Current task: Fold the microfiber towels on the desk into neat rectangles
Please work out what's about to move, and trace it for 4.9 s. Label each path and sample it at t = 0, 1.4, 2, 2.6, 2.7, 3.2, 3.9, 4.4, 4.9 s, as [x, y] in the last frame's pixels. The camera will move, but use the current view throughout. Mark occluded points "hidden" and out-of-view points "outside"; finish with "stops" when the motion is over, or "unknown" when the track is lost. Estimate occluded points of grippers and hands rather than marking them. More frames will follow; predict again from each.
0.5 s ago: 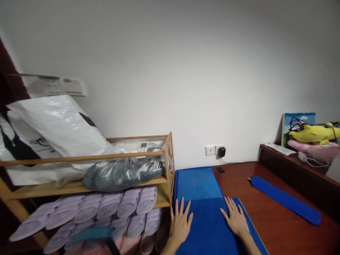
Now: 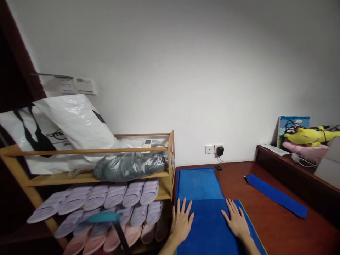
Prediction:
dark blue microfiber towel with green trim: hidden outside [219, 248] outside outside [232, 254] [221, 236] [209, 217] [208, 216]

